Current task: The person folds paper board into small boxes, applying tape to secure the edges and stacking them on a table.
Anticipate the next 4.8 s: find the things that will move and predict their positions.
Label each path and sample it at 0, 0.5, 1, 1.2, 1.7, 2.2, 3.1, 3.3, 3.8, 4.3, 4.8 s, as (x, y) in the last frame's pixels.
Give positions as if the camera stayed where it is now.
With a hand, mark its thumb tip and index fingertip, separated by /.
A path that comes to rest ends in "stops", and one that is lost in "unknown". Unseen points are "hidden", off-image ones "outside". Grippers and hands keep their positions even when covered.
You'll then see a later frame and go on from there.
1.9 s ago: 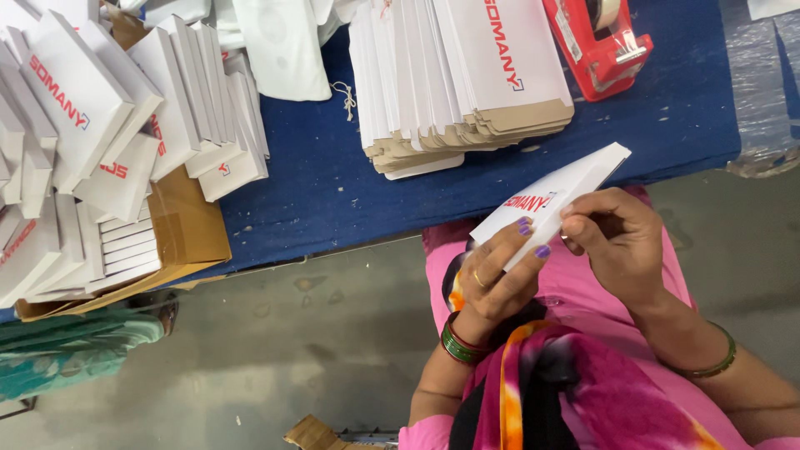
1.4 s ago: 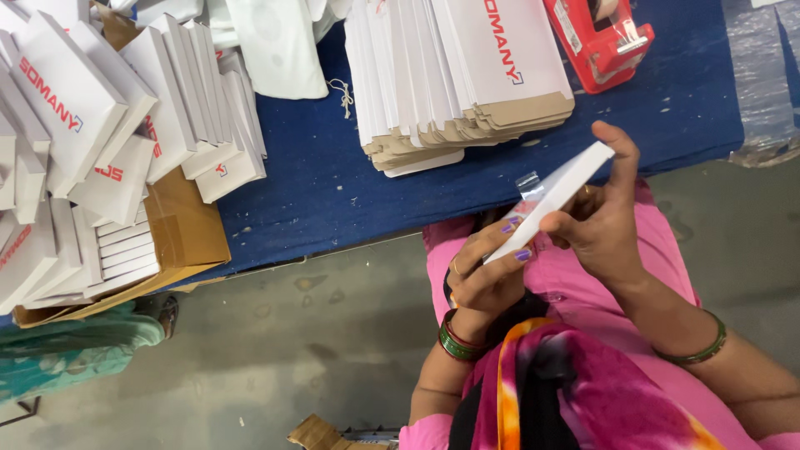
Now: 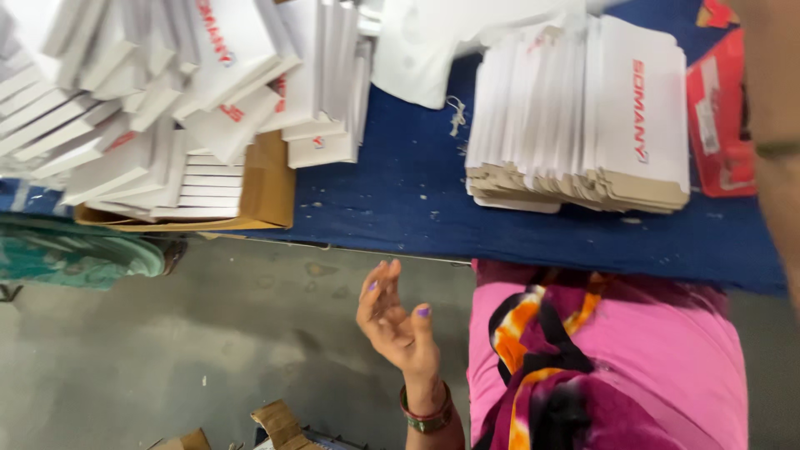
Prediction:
white SOMANY paperboard box: (640, 112) (638, 109) (681, 152) (585, 228) (597, 247) (697, 306) (665, 353) (664, 349) (681, 345) (654, 354) (665, 344)
left hand: (422, 301)/(376, 283) (493, 288)/(489, 267) (600, 293)/(589, 244) (576, 269)/(572, 241) (578, 281)/(576, 254) (550, 302)/(518, 233) (628, 362)/(652, 347) (628, 357)/(649, 340) (645, 369)/(656, 353) (625, 380)/(693, 318) (638, 367)/(703, 347)
right hand: (632, 51)/outside (587, 225)/(620, 168) (765, 266)/outside (677, 297)/(714, 252) (711, 305)/(740, 265) outside (720, 372)/(763, 340) (728, 370)/(763, 336) (706, 410)/(695, 361) (756, 423)/(744, 407) (746, 350)/(758, 350)

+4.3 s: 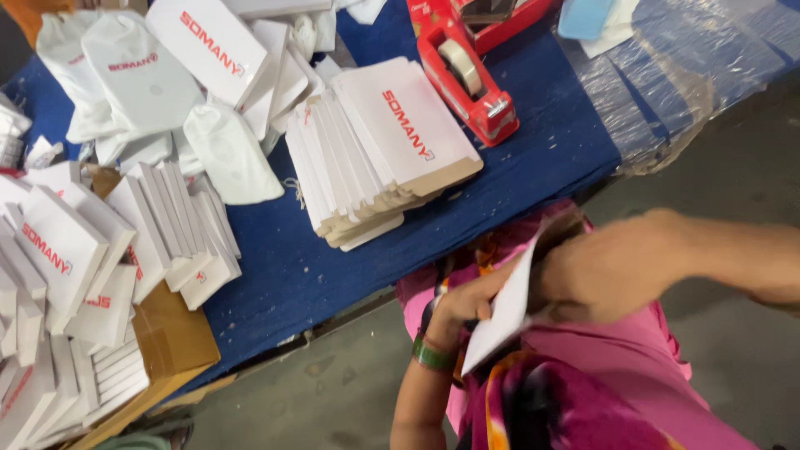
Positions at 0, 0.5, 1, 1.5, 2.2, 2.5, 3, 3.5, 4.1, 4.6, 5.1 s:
white SOMANY paperboard box: (515, 294) (525, 281) (511, 242) (491, 211) (469, 214) (470, 208) (448, 187) (454, 197) (470, 207) (461, 198) (452, 223)
left hand: (490, 330)/(539, 248) (497, 313)/(556, 268) (486, 257)/(479, 193) (491, 256)/(450, 209) (435, 234)/(425, 215) (439, 242)/(421, 217) (428, 248)/(421, 226) (441, 257)/(437, 239) (444, 258)/(436, 234) (460, 276)/(442, 242) (417, 246)/(395, 219)
right hand: (562, 317)/(569, 305) (546, 259)/(571, 252) (559, 210)/(493, 197) (522, 209)/(488, 177) (489, 242)/(478, 194) (483, 238)/(477, 191) (484, 222)/(462, 170) (492, 222)/(486, 204) (502, 232)/(497, 212) (514, 234)/(515, 219) (506, 248)/(505, 225)

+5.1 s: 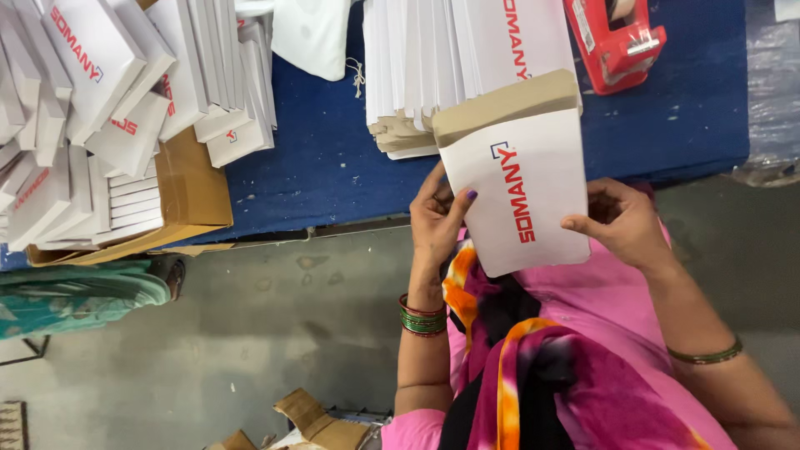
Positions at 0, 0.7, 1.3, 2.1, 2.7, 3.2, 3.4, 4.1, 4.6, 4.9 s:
white SOMANY paperboard box: (515, 177) (549, 143) (534, 104) (550, 108) (560, 110) (557, 114) (557, 112) (571, 119) (571, 122) (566, 128)
left hand: (471, 192)/(454, 157) (492, 171)/(458, 110) (480, 99)/(471, 83) (505, 114)/(491, 98) (509, 120)/(504, 90) (502, 115)/(506, 86) (500, 112)/(505, 83) (490, 134)/(512, 106) (520, 150)/(513, 108) (516, 132)/(515, 114)
right hand: (564, 219)/(569, 195) (604, 149)/(655, 61) (591, 60)/(614, 35) (595, 78)/(616, 56) (604, 80)/(608, 41) (604, 86)/(604, 70) (617, 125)/(622, 80) (649, 93)/(633, 79) (649, 80)/(631, 74) (630, 124)/(626, 96)

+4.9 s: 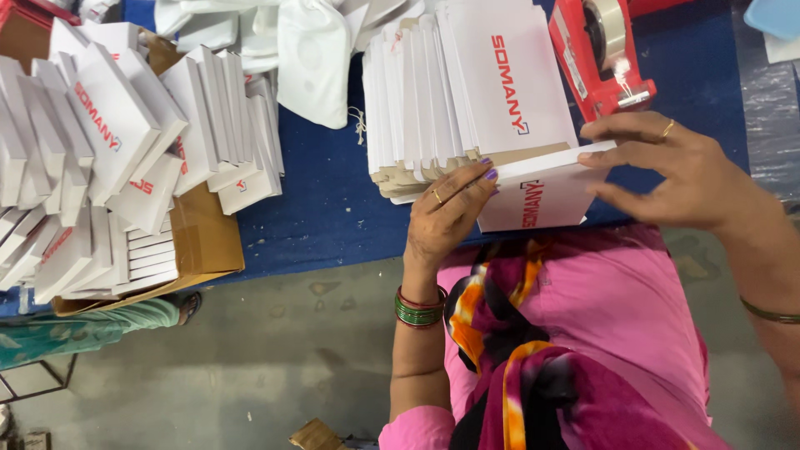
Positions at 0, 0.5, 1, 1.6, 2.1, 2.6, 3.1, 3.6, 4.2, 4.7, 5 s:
white SOMANY paperboard box: (540, 188) (516, 198) (501, 185) (505, 170) (554, 182) (557, 185) (551, 188) (544, 188) (506, 171) hidden hidden
white SOMANY paperboard box: (509, 79) (509, 79) (509, 79) (509, 79) (509, 79) (509, 79) (509, 79) (509, 79) (509, 79) (509, 79) (455, 107)
left hand: (493, 189)/(490, 177) (464, 219)/(450, 214) (461, 210)/(447, 205) (467, 195)/(454, 191) (515, 211)/(520, 206) (520, 231)/(532, 223) (513, 232)/(520, 231) (502, 226)/(493, 227) (439, 275)/(360, 245) (377, 284)/(361, 274) (430, 269)/(428, 258)
right hand: (601, 182)/(594, 158) (701, 51)/(677, 49) (632, 57)/(633, 64) (612, 140)/(603, 146) (550, 220)/(550, 209) (569, 202)/(572, 191) (555, 197)/(631, 136) (543, 230)/(581, 199) (536, 126)/(543, 89) (429, 32)/outside (473, 199)/(481, 145)

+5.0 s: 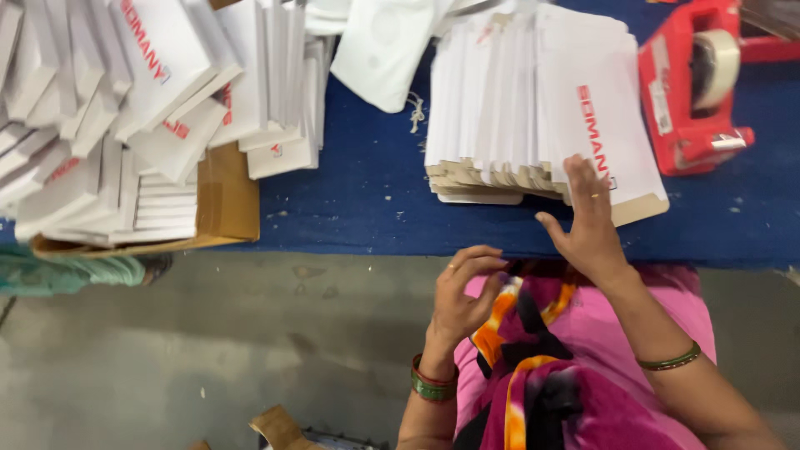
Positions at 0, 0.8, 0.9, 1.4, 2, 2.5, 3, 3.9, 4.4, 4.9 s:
white SOMANY paperboard box: (600, 119) (543, 217) (521, 206) (636, 271) (605, 322) (612, 360) (605, 324) (608, 270) (613, 271) (599, 265)
left hand: (496, 276)/(499, 264) (510, 250)/(503, 221) (490, 243)/(486, 215) (487, 295)/(437, 241) (569, 327)/(581, 303) (570, 375)/(630, 331) (557, 331)/(628, 304) (607, 313)/(567, 245) (588, 286)/(590, 271) (554, 261)/(555, 236)
right hand: (544, 216)/(573, 164) (653, 262)/(690, 233) (675, 259)/(718, 230) (750, 281)/(741, 254) (613, 320)/(645, 280) (641, 398)/(614, 363) (630, 336)/(628, 313) (639, 292)/(616, 227) (616, 282)/(618, 233) (609, 290)/(630, 233)

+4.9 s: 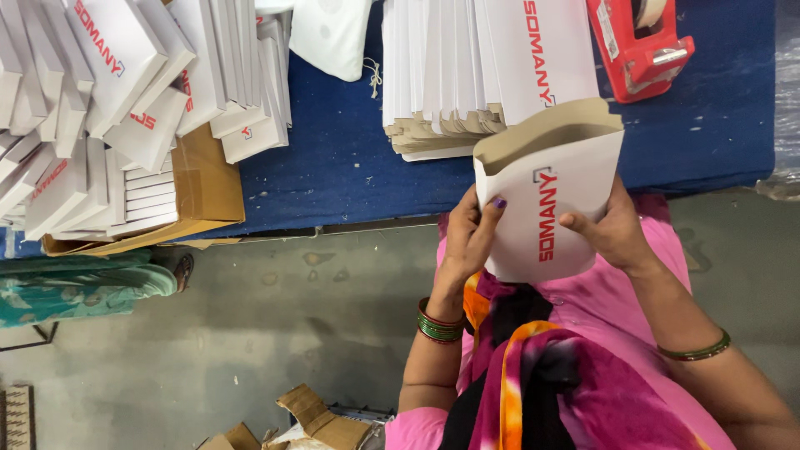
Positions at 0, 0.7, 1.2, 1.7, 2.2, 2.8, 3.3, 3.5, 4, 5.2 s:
white SOMANY paperboard box: (548, 194) (552, 188) (560, 187) (581, 212) (570, 233) (564, 240) (555, 208) (533, 200) (512, 189) (553, 235)
left hand: (503, 198)/(505, 173) (516, 219)/(477, 168) (526, 227)/(478, 169) (536, 227)/(506, 193) (543, 233)/(529, 197) (525, 260)/(532, 209) (516, 234)/(520, 217) (498, 224)/(498, 210) (484, 215)/(485, 197) (510, 217)/(510, 189)
right hand: (562, 217)/(583, 159) (567, 222)/(603, 150) (580, 229)/(613, 153) (624, 240)/(677, 159) (571, 238)/(594, 205) (592, 233)/(593, 206) (570, 215)/(570, 201) (579, 236)/(572, 204) (574, 257)/(573, 235) (602, 233)/(602, 214)

